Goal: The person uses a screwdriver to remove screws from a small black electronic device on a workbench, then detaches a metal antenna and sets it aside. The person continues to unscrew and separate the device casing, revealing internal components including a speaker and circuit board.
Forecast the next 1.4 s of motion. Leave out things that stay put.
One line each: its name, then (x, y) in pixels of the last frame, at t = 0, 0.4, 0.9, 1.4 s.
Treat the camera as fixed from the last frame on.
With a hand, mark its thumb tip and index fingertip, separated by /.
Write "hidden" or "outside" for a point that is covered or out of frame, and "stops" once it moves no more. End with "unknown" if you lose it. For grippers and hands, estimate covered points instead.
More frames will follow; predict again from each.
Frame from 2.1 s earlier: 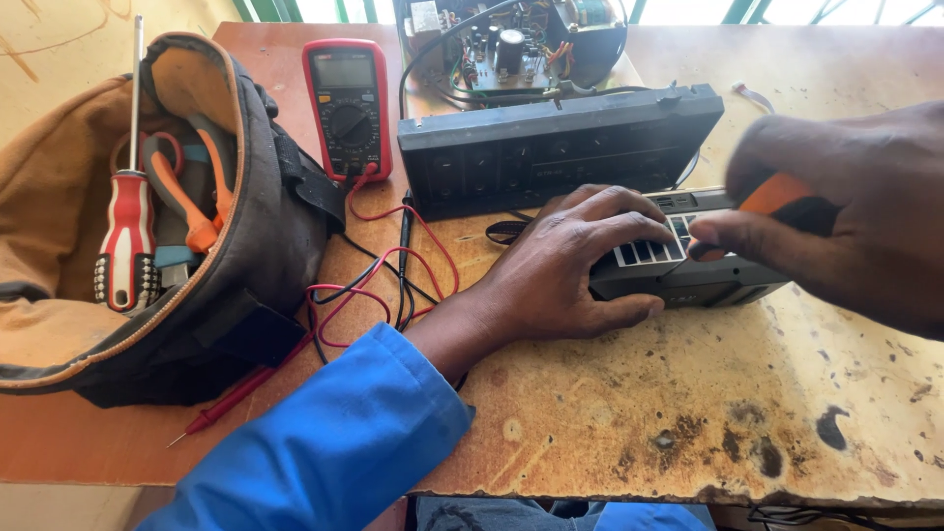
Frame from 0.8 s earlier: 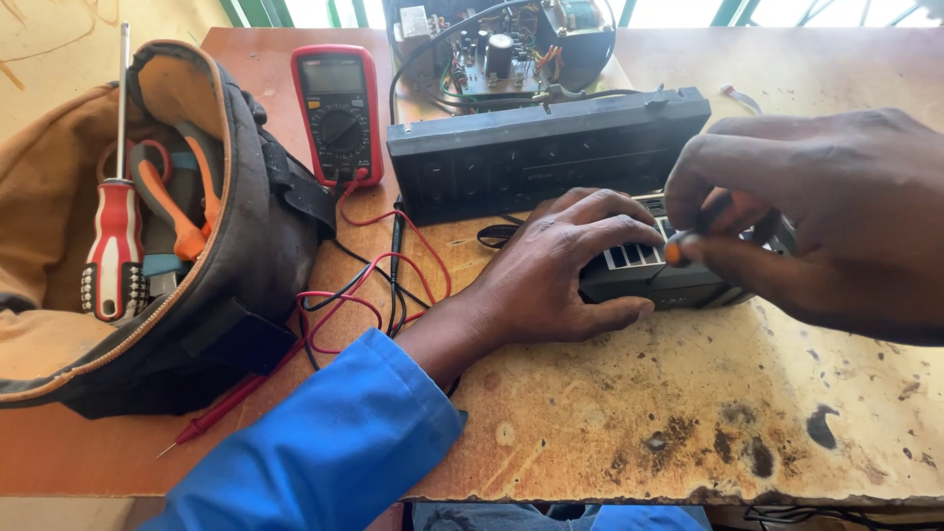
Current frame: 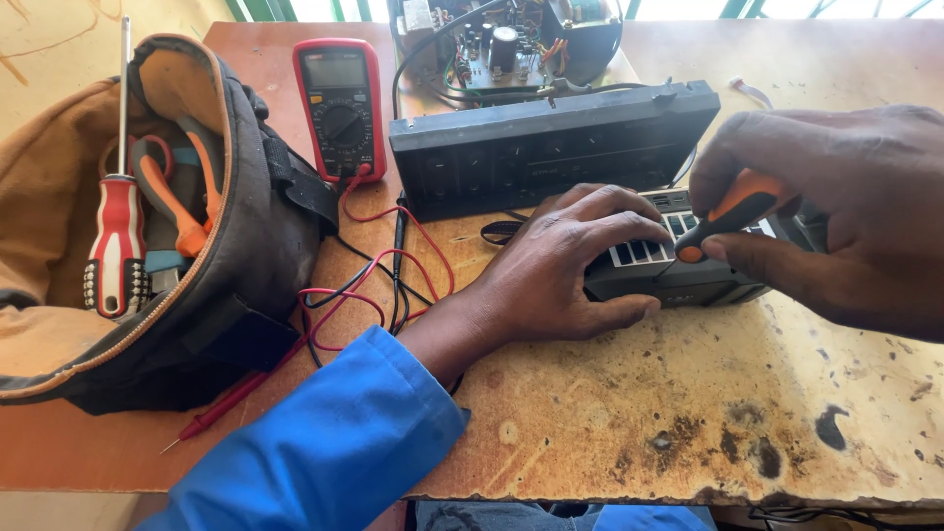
orange and black screwdriver: (718, 224) (756, 205) outside outside
left hand: (660, 306)/(673, 244) (666, 306)/(674, 242) (759, 301)/(765, 209) outside
right hand: (696, 246)/(712, 205) (740, 215)/(763, 182) outside outside

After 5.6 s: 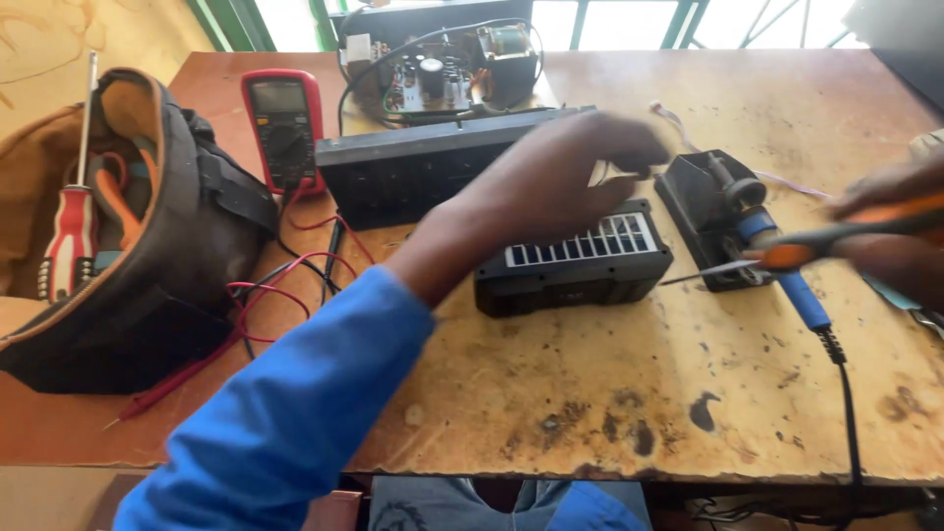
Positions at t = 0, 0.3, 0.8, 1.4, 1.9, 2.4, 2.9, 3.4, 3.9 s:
orange and black screwdriver: (819, 243) (607, 200) (571, 212) (568, 216) (562, 231) (572, 222) (654, 215) (657, 208) (611, 210)
left hand: (634, 172)/(667, 167) (539, 206)/(553, 191) (533, 207)/(548, 193) stops
right hand: (841, 236)/(837, 205) (592, 200)/(616, 168) (559, 230)/(564, 187) (562, 226)/(555, 193) (544, 232)/(576, 174) (572, 249)/(564, 190) (656, 218)/(664, 157) (670, 202)/(676, 145) (572, 223)/(609, 177)

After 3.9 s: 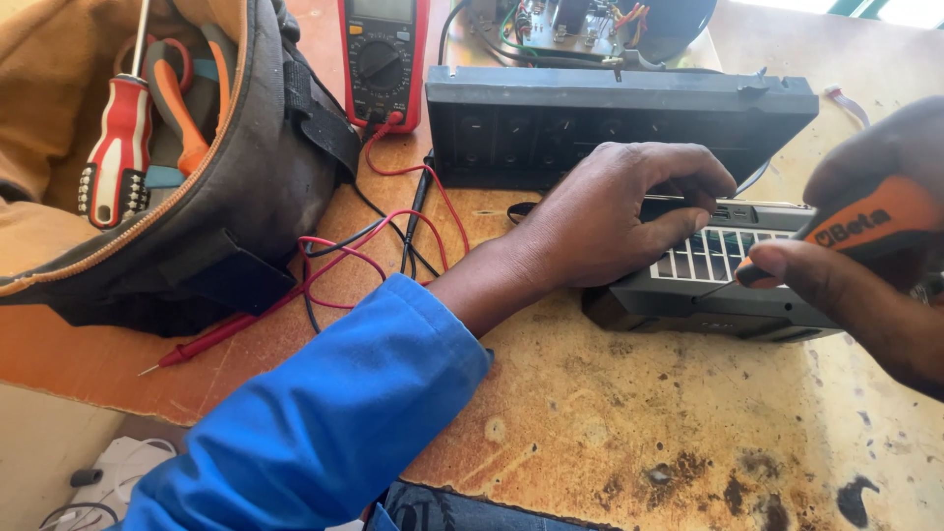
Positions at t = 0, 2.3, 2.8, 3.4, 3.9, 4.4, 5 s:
orange and black screwdriver: (819, 240) hidden hidden (777, 212) (696, 210) (701, 218) (693, 234)
left hand: (704, 218)/(728, 199) outside/(943, 296) (923, 200)/(908, 196) (641, 192)/(641, 201) (658, 207)/(646, 227) (649, 202)/(646, 225) (657, 211)/(632, 224)

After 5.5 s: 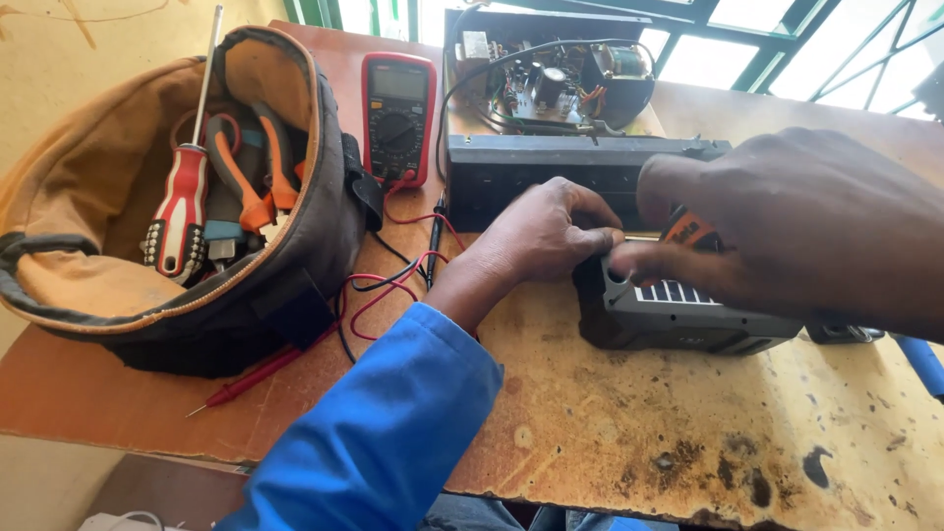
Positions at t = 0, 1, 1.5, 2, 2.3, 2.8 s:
orange and black screwdriver: (679, 236) (675, 246) (667, 256) (674, 244) (690, 229) (679, 230)
left hand: (618, 237)/(619, 242) (616, 243)/(617, 241) (601, 305)/(628, 296) (651, 301)/(669, 264) (688, 290)/(674, 249) (666, 283)/(687, 242)
right hand: (627, 283)/(662, 240) (643, 273)/(657, 234) (642, 314)/(662, 216) (646, 286)/(632, 201) (627, 269)/(616, 169) (680, 267)/(673, 192)

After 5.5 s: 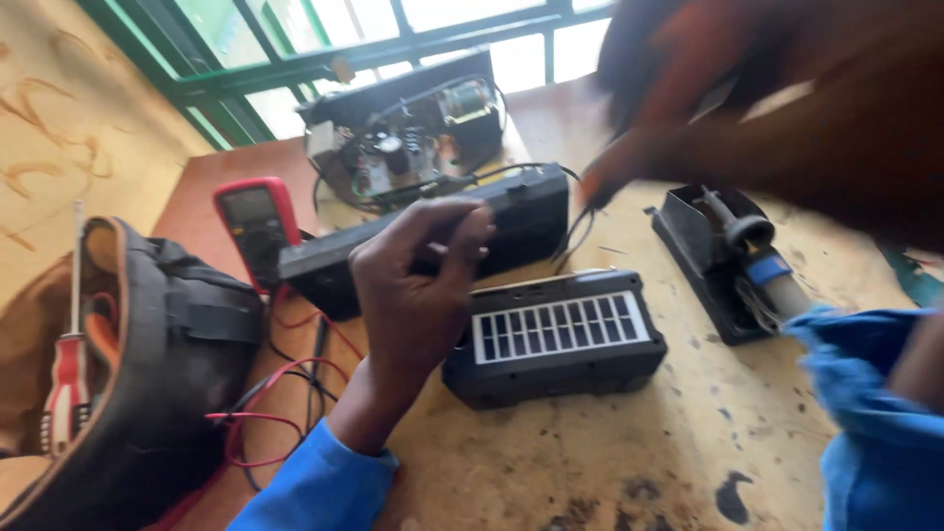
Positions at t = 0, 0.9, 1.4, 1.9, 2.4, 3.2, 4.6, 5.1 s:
orange and black screwdriver: (627, 140) (439, 257) (428, 272) (410, 251) (422, 243) (402, 258) (419, 260) (404, 254)
left hand: (490, 220)/(493, 218) (413, 306)/(427, 300) (418, 315)/(428, 289) (440, 303)/(418, 262) (456, 301)/(428, 248) (426, 312)/(416, 286) (410, 315)/(416, 278) (417, 310)/(412, 302)
right hand: (536, 211)/(592, 196) (419, 289)/(446, 246) (444, 289)/(424, 273) (399, 263)/(417, 253) (386, 262)/(435, 250) (370, 293)/(392, 226) (405, 285)/(393, 247) (371, 295)/(407, 220)

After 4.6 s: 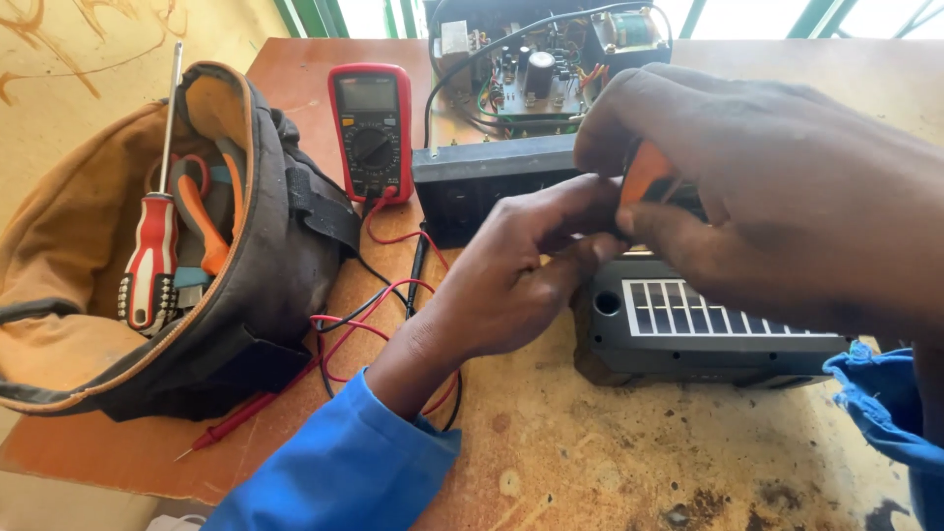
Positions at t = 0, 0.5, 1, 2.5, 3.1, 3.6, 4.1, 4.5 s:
orange and black screwdriver: (640, 184) (629, 173) (617, 179) hidden hidden hidden (899, 373) (804, 404)
small black radio with solar panel: (708, 322) (708, 322) (708, 322) (708, 322) (708, 322) (738, 320) (683, 329) (641, 329)
left hand: (627, 246)/(629, 205) (632, 243)/(617, 232) (629, 247)/(614, 198) (864, 305)/(886, 321) (880, 408)/(846, 235) (797, 386)/(755, 229) (683, 408)/(741, 222) (608, 361)/(686, 294)
right hand: (618, 210)/(600, 164) (583, 213)/(632, 134) (575, 215)/(612, 152) unknown

